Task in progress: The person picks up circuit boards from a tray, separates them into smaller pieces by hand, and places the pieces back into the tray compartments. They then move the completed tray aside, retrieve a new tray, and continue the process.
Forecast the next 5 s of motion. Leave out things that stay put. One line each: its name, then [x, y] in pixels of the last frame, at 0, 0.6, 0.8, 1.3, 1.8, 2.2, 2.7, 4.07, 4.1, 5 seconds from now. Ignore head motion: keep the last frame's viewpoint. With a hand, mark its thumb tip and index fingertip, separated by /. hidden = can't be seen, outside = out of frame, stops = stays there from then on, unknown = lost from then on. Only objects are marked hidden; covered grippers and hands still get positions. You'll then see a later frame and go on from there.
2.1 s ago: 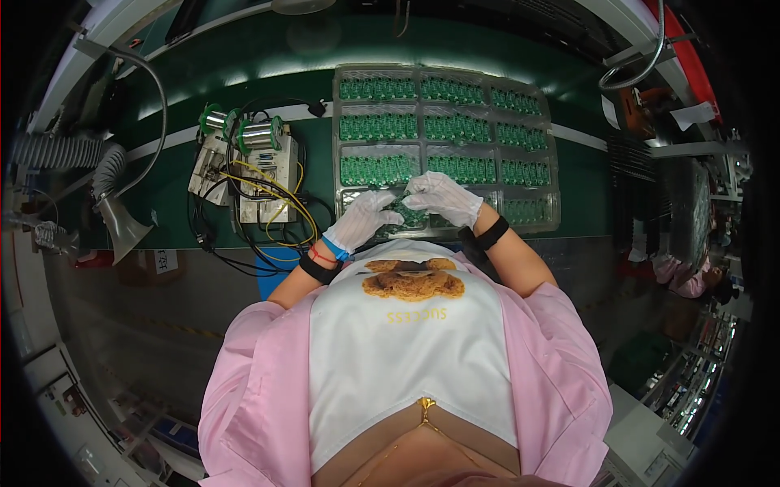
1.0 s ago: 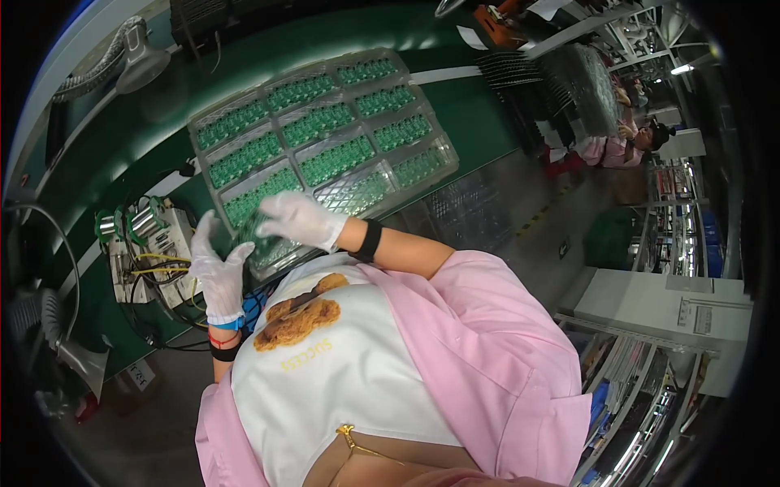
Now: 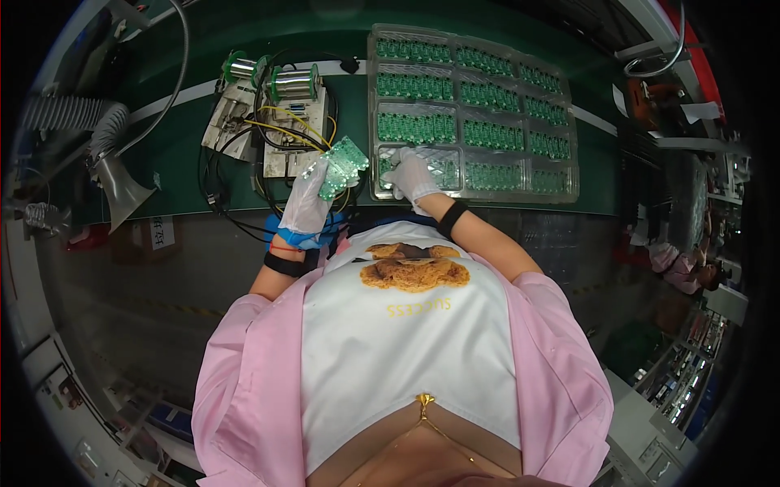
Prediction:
short green circuit board panel: [338, 168] [362, 190] [383, 193] [383, 174] [360, 175] [368, 178] [382, 171] [389, 163] [389, 160] [428, 156]
left hand: [334, 168]/[345, 157] [364, 174]/[370, 177] [377, 183]/[383, 182] [384, 174]/[388, 167] [379, 185]/[385, 184] [377, 184]/[380, 185] [387, 175]/[384, 168] [382, 129]/[401, 158] [382, 128]/[399, 156] [415, 142]/[406, 120]
right hand: [384, 175]/[397, 167] [373, 177]/[377, 169] [400, 189]/[397, 182] [406, 161]/[408, 155] [411, 161]/[406, 159] [401, 168]/[412, 157] [409, 159]/[418, 152] [433, 163]/[435, 166] stops

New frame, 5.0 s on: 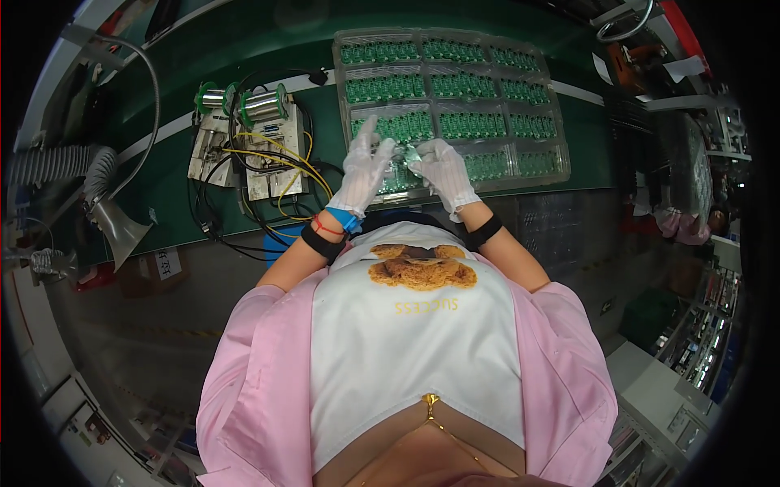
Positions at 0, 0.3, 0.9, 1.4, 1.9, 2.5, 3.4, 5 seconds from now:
long green circuit board strip: hidden hidden hidden hidden hidden [635, 139] [598, 146] [595, 134]
long green circuit board strip: hidden hidden hidden hidden hidden hidden [603, 148] [595, 132]
left hand: [389, 145]/[378, 124] [366, 144]/[357, 124] [424, 163]/[418, 142] [543, 171]/[532, 157] [562, 161]/[554, 155] [557, 155]/[547, 154] [603, 135]/[598, 134] [599, 122]/[593, 118]
right hand: [408, 165]/[416, 161] [414, 172]/[425, 163] [582, 137]/[586, 132] [634, 122]/[627, 126] [630, 124]/[626, 127] [643, 141]/[638, 142] [666, 205]/[667, 205] [686, 274]/[682, 272]

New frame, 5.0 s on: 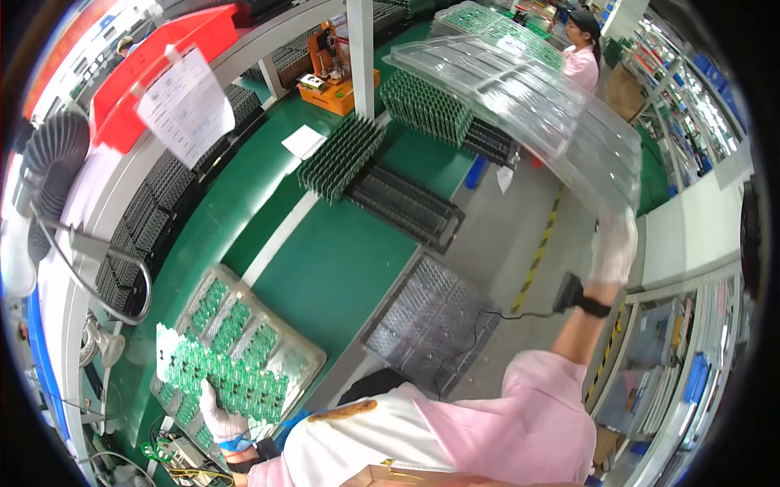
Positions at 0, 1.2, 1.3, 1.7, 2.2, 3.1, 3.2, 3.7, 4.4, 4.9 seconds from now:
long green circuit board strip: [219, 387] [239, 463] [242, 467] [246, 466] [251, 465] [258, 449] [241, 445] [183, 408] [210, 451] outside
long green circuit board strip: [232, 365] [244, 444] [248, 448] [250, 446] [253, 445] [277, 436] [256, 433] [294, 300] [313, 293] [313, 293]
empty clear plastic tray: [536, 112] [462, 346] [454, 344] [443, 343] [443, 340] [374, 368] stops
left hand: [204, 385]/[213, 367] [222, 461]/[232, 448] [228, 464]/[239, 451] unknown
right hand: [609, 207]/[604, 203] [498, 404]/[498, 401] [491, 404]/[492, 401] [479, 405]/[481, 402] [473, 403]/[471, 402] [281, 434]/[277, 422] [265, 440]/[259, 426] [288, 298]/[298, 305] [226, 414]/[223, 404] outside/[208, 486]

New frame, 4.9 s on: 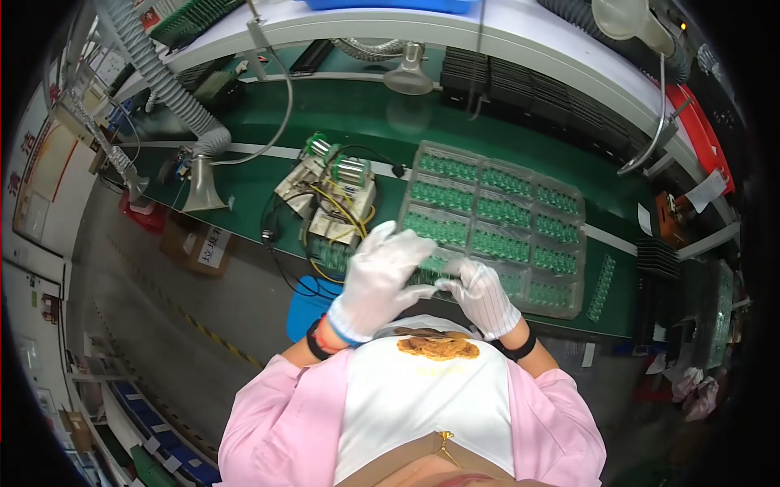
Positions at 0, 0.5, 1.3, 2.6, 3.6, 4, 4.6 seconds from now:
long green circuit board strip: [396, 268] [414, 291] [380, 274] [382, 261] [500, 274] [470, 264] [425, 234]
left hand: [425, 277]/[416, 262] [403, 293]/[407, 290] [384, 264]/[383, 252] [391, 244]/[390, 244] [492, 283]/[495, 265] [461, 265]/[463, 253] [431, 225]/[430, 220]
right hand: [443, 284]/[450, 271] [421, 283]/[421, 276] [448, 262]/[454, 254] [457, 267]/[468, 257] [516, 280]/[521, 275] [502, 260]/[494, 266] [470, 278]/[478, 274]

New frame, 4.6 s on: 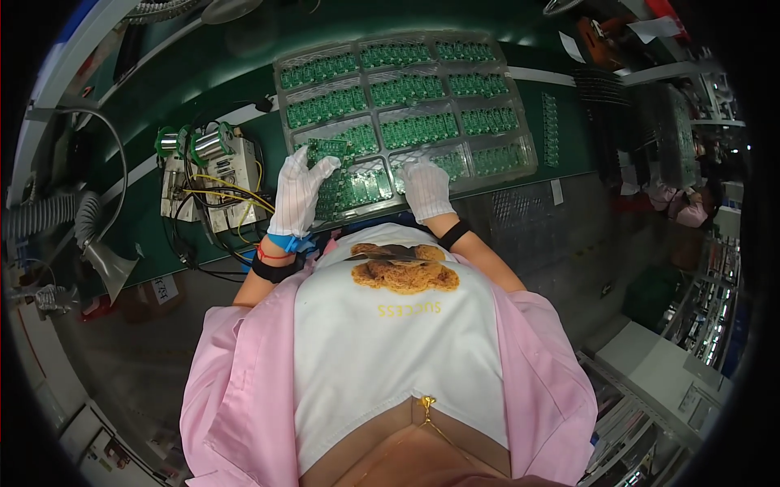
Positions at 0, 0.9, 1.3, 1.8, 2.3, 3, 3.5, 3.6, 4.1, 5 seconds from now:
long green circuit board strip: [329, 174] [402, 191] [359, 176] [393, 179] [376, 177] [414, 182] [384, 173] [397, 168] [423, 177] [428, 163]
left hand: [329, 161]/[326, 153] [400, 211]/[405, 183] [360, 170]/[350, 146] [379, 185]/[372, 161] [373, 180]/[364, 158] [418, 198]/[414, 177] [389, 174]/[374, 150] [397, 176]/[384, 151] [426, 194]/[425, 173] [428, 178]/[425, 157]
right hand: [404, 179]/[412, 170] [416, 188]/[417, 189] [423, 165]/[432, 155] [418, 165]/[425, 157] [418, 169]/[423, 164] [432, 182]/[436, 177] [431, 171]/[439, 161] [434, 164]/[441, 154] [444, 173]/[446, 173] [434, 174]/[436, 156]

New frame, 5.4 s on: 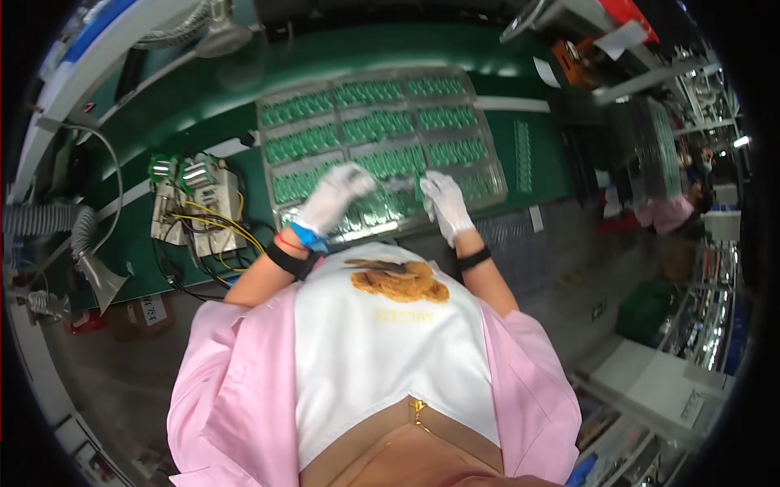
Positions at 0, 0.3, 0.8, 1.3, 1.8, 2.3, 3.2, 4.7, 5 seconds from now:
long green circuit board strip: [364, 187] [352, 191] [386, 198] [389, 214] [375, 195] [410, 208] [383, 206] hidden hidden
long green circuit board strip: [523, 156] [523, 156] [523, 156] [523, 156] [523, 156] [523, 156] [523, 156] [519, 162] [434, 164]
left hand: [375, 197]/[372, 185] [354, 195]/[346, 173] [387, 209]/[384, 190] [394, 223]/[390, 218] [373, 199]/[368, 185] [410, 214]/[402, 213] [386, 192]/[382, 206] [434, 182]/[370, 144] [442, 150]/[423, 122]
right hand: [419, 203]/[419, 186] [414, 201]/[422, 191] [398, 203]/[404, 195] [424, 201]/[422, 197] [423, 198]/[431, 194] [418, 201]/[422, 192] [432, 200]/[444, 194] [514, 182]/[518, 186] [453, 211]/[461, 194]

